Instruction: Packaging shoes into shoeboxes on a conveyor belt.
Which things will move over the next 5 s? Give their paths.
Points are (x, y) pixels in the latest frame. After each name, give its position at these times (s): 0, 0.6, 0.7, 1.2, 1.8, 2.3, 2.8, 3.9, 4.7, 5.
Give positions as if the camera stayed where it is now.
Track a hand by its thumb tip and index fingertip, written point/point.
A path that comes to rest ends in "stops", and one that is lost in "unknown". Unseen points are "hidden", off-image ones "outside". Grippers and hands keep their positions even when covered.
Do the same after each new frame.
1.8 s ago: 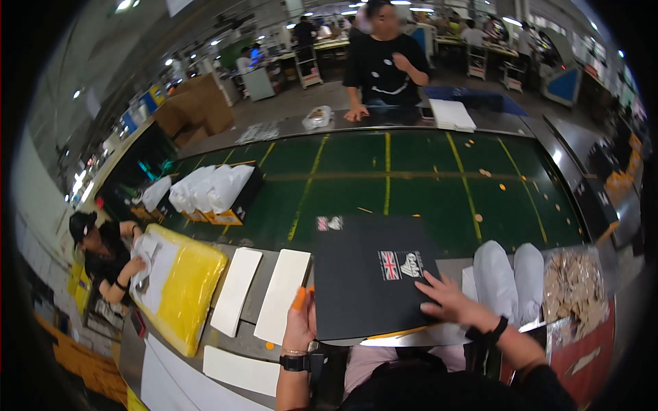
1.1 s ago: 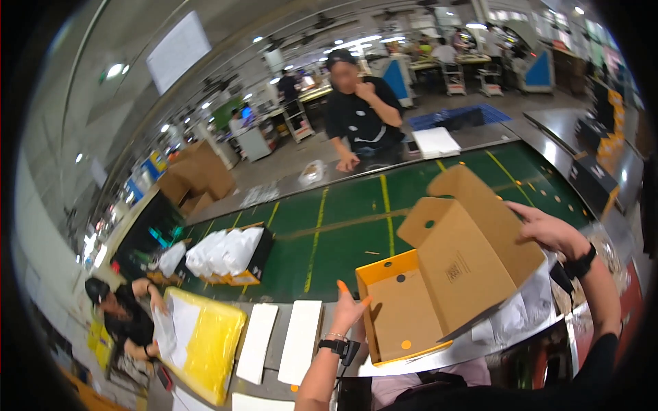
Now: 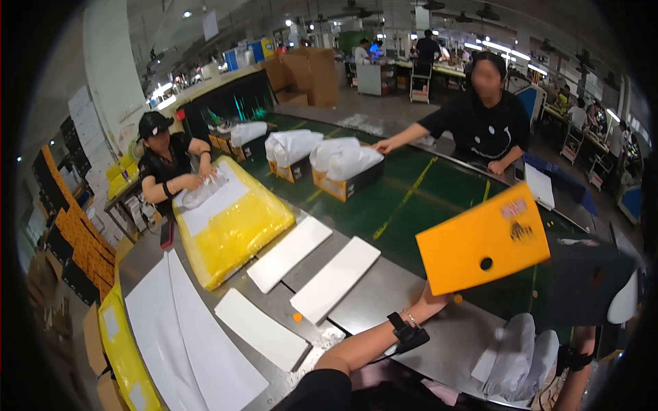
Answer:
black and orange shoebox: (514, 255) (458, 292) (457, 291) (462, 305) (467, 304) (473, 295) stops
shoe wrapped in white tissue: (511, 354) (511, 354) (516, 345) (525, 345) (447, 340) (444, 330) (447, 330) (465, 347) stops
shoe wrapped in white tissue: (542, 362) (542, 362) (542, 362) (542, 362) (542, 362) (542, 362) (542, 362) (538, 365) (474, 281) (468, 313)
white paper divider sheet: (335, 279) (335, 279) (335, 279) (335, 279) (335, 279) (335, 279) (341, 271) (473, 320) hidden hidden
left hand: (459, 281)/(463, 272) (428, 340)/(431, 350) (431, 337)/(433, 350) (421, 349)/(419, 364) (420, 375)/(425, 368) (348, 296)/(333, 283) (341, 293)/(331, 290) (444, 326)/(440, 327) (464, 327)/(462, 267) (435, 324)/(475, 298)
right hand: (582, 302)/(583, 289) (506, 359)/(524, 332) (504, 367)/(528, 340) (525, 355)/(540, 335) (461, 347)/(449, 328) (433, 375)/(453, 336) (452, 371)/(451, 334) (532, 371)/(554, 352) (473, 333)/(480, 305) (438, 351)/(448, 333)

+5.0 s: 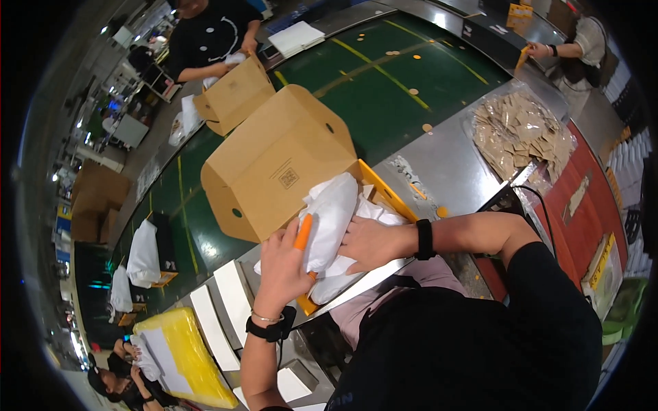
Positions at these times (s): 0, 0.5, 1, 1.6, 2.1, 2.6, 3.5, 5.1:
black and orange shoebox: (314, 206) (314, 206) (325, 202) (326, 203) (324, 202) (319, 202) (325, 250) (331, 225)
small brown desiccant packet: hidden hidden (527, 164) (510, 145) (336, 217) (336, 217) hidden hidden
left hand: (310, 270)/(303, 219) (315, 261)/(318, 225) (303, 262)/(292, 245) (308, 269)/(283, 254) (308, 266)/(276, 256) (288, 260)/(249, 264) (256, 286)/(249, 273) (334, 262)/(310, 254)
right hand: (350, 270)/(340, 247) (379, 249)/(359, 228) (518, 165)/(524, 165) (507, 154)/(505, 149) (379, 115)/(380, 104) (351, 99)/(341, 98) (430, 164)/(420, 139) (386, 232)/(375, 200)

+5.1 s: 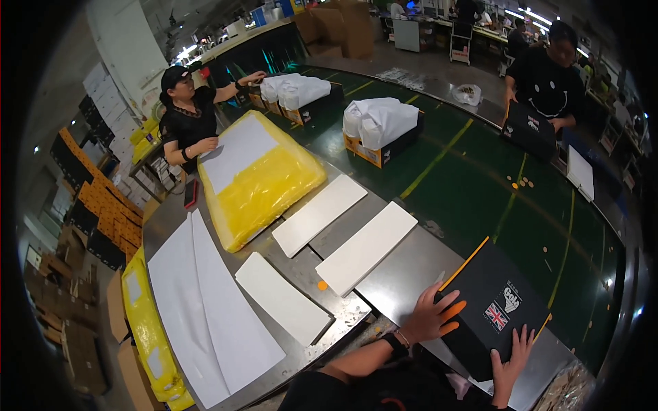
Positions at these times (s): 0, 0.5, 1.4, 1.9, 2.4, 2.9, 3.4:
black and orange shoebox: (491, 308) (490, 307) (498, 328) (520, 300) (521, 301) (515, 302) (517, 312)
left hand: (456, 323)/(461, 302) (455, 320)/(461, 294) (444, 304)/(458, 282) (478, 269)/(478, 241) (477, 270)/(479, 246) (476, 274)/(475, 252) (492, 273)/(498, 263)
right hand: (494, 354)/(515, 333) (496, 351)/(516, 330) (562, 359)/(550, 334) (579, 324)/(574, 311) (575, 315)/(581, 301) (581, 311)/(579, 303) (560, 335)/(550, 334)

